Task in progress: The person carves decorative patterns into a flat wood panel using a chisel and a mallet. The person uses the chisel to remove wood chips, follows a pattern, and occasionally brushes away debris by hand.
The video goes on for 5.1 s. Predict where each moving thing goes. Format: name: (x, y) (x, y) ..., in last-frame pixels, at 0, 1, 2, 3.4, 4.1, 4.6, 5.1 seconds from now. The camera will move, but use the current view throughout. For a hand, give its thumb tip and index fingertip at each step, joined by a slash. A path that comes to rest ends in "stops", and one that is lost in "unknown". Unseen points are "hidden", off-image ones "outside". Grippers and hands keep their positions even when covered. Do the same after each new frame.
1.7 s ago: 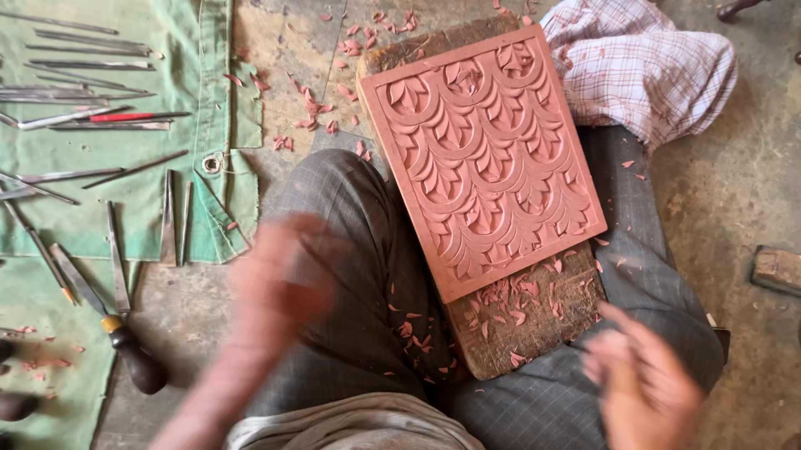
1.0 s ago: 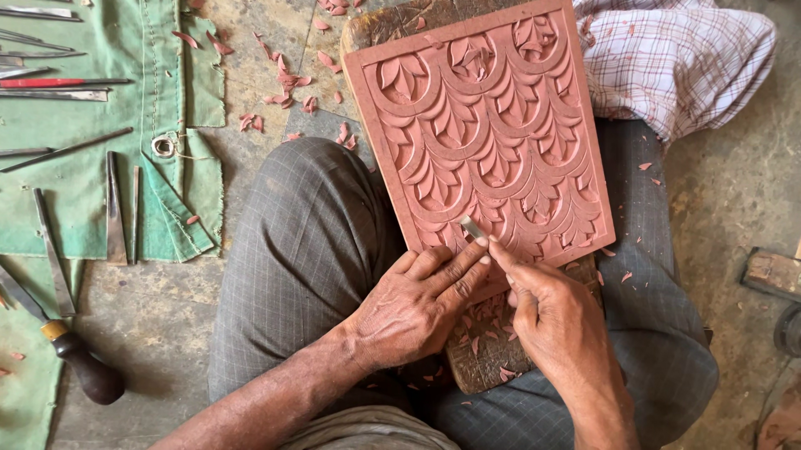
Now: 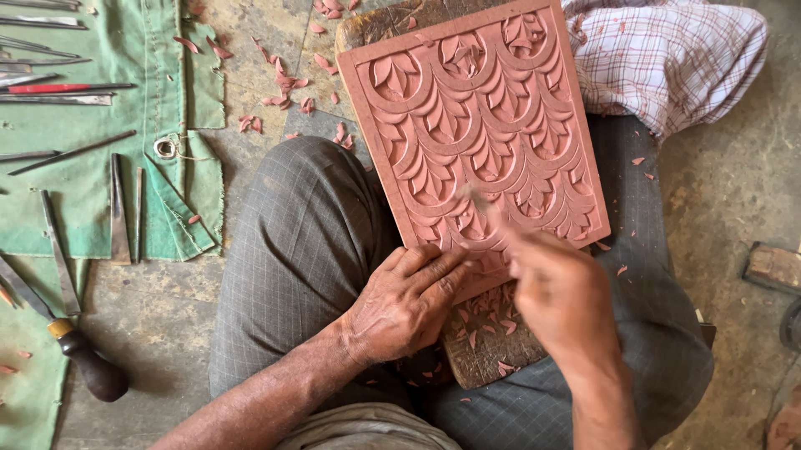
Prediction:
chisel with dark wooden handle: (532, 265) (535, 270) (536, 281) (567, 258) (545, 278) (541, 271) (541, 287)
left hand: (444, 306)/(469, 260) (446, 305)/(465, 251) (462, 306)/(472, 242) (472, 296)/(480, 233) (474, 292)/(481, 242) (461, 301)/(481, 261) (460, 294)/(476, 254)
right hand: (528, 254)/(502, 219) (507, 246)/(475, 213) (516, 255)/(490, 226) (534, 240)/(496, 212) (515, 253)/(494, 219) (513, 249)/(491, 212) (513, 265)/(485, 230)

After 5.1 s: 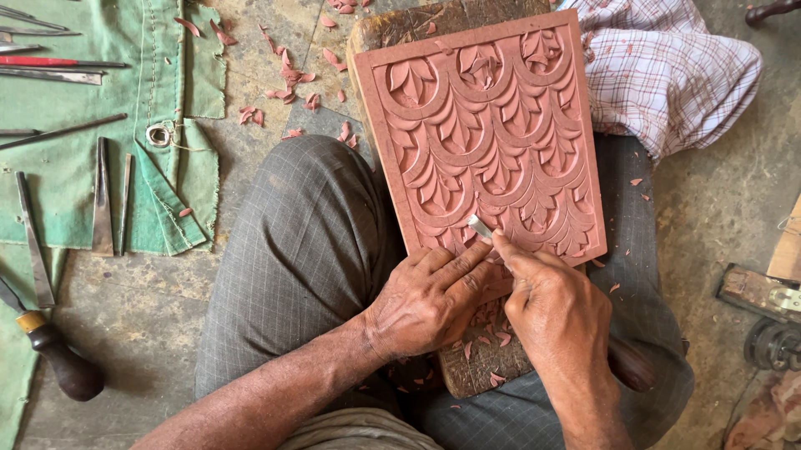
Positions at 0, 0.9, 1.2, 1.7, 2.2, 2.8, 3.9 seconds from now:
chisel with dark wooden handle: (553, 297) (551, 296) (556, 298) (550, 283) (547, 300) (543, 285) (504, 331)
left hand: (470, 299)/(492, 261) (466, 299)/(490, 254) (466, 297)/(487, 256) (463, 304)/(484, 264) (466, 297)/(480, 263) (463, 302)/(482, 266) (489, 292)/(512, 251)
right hand: (526, 273)/(500, 236) (520, 269)/(497, 233) (524, 274)/(499, 241) (532, 259)/(507, 219) (513, 273)/(492, 239) (523, 262)/(501, 219) (505, 289)/(507, 245)

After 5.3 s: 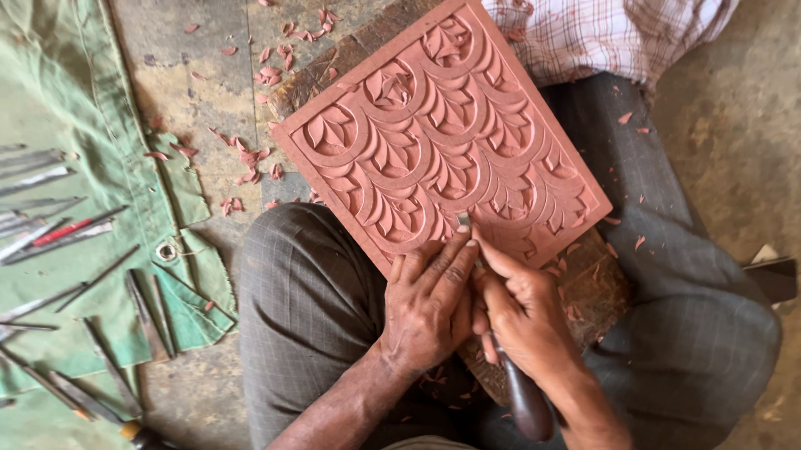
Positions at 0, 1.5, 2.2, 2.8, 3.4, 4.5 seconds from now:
chisel with dark wooden handle: (498, 331) (486, 326) (454, 328) (478, 331) (464, 328) (458, 325)
left hand: (466, 281)/(470, 240) (451, 280)/(458, 234) (400, 253)/(412, 237) (441, 287)/(455, 245) (430, 276)/(446, 242) (403, 263)/(421, 234)
right hand: (480, 277)/(467, 228) (468, 270)/(455, 226) (444, 263)/(445, 216) (463, 271)/(454, 228) (452, 266)/(450, 220) (454, 260)/(457, 212)

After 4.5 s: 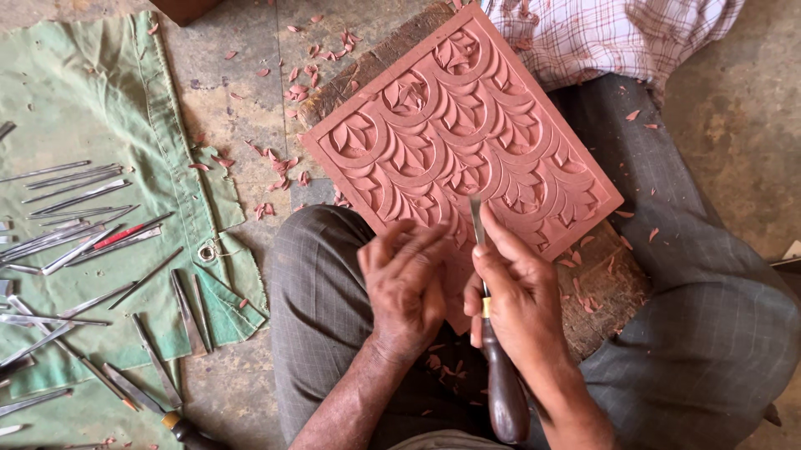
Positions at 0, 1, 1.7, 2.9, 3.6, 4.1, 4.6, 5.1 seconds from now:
chisel with dark wooden handle: (488, 319) (449, 312) (498, 328) (509, 326) (503, 325) (503, 326) (549, 308) (559, 298)
left hand: (432, 259)/(449, 230) (423, 257)/(430, 231) (457, 281)/(480, 245) (473, 285)/(487, 246) (463, 275)/(475, 243) (466, 277)/(479, 244) (454, 278)/(469, 268) (473, 301)/(490, 268)
right hand: (483, 255)/(486, 208) (456, 243)/(461, 207) (490, 261)/(487, 228) (497, 258)/(489, 224) (489, 258)/(484, 222) (491, 257)/(481, 224) (543, 257)/(556, 199) (541, 282)/(512, 249)

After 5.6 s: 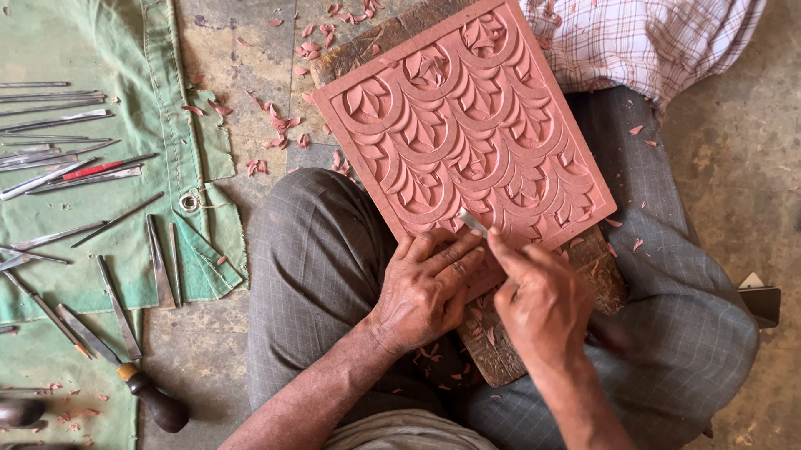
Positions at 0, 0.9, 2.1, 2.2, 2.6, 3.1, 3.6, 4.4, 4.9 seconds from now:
chisel with dark wooden handle: (541, 280) (546, 271) (572, 229) (575, 246) (554, 275) (565, 264) (568, 256) (598, 217) (575, 257)
left hand: (461, 282)/(482, 249) (461, 283)/(483, 242) (464, 279)/(484, 244) (463, 280)/(483, 241) (463, 284)/(480, 235) (467, 283)/(480, 233) (469, 281)/(482, 230) (469, 280)/(482, 226) (484, 260)/(456, 205)
right hand: (523, 263)/(500, 231) (526, 255)/(500, 226) (544, 210)/(517, 196) (546, 222)/(521, 199) (535, 259)/(506, 222) (539, 250)/(506, 217) (533, 240)/(502, 210) (530, 201)/(501, 197) (537, 234)/(513, 215)

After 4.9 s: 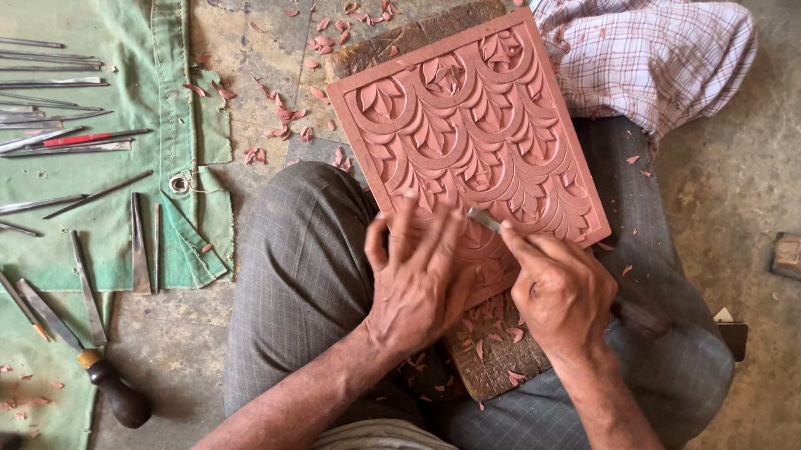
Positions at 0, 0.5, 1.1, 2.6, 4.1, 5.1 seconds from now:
chisel with dark wooden handle: (566, 270) (582, 260) (579, 237) (568, 273) (497, 346) (471, 315)
left hand: (480, 267)/(458, 211) (473, 296)/(485, 262) (472, 303)/(489, 273) (487, 309)/(496, 249) (496, 277)/(488, 269) (476, 230)/(476, 237)
right hand: (531, 246)/(511, 226) (535, 236)/(507, 224) (551, 223)/(529, 192) (541, 260)/(509, 232) (505, 300)/(487, 281) (483, 267)/(475, 230)

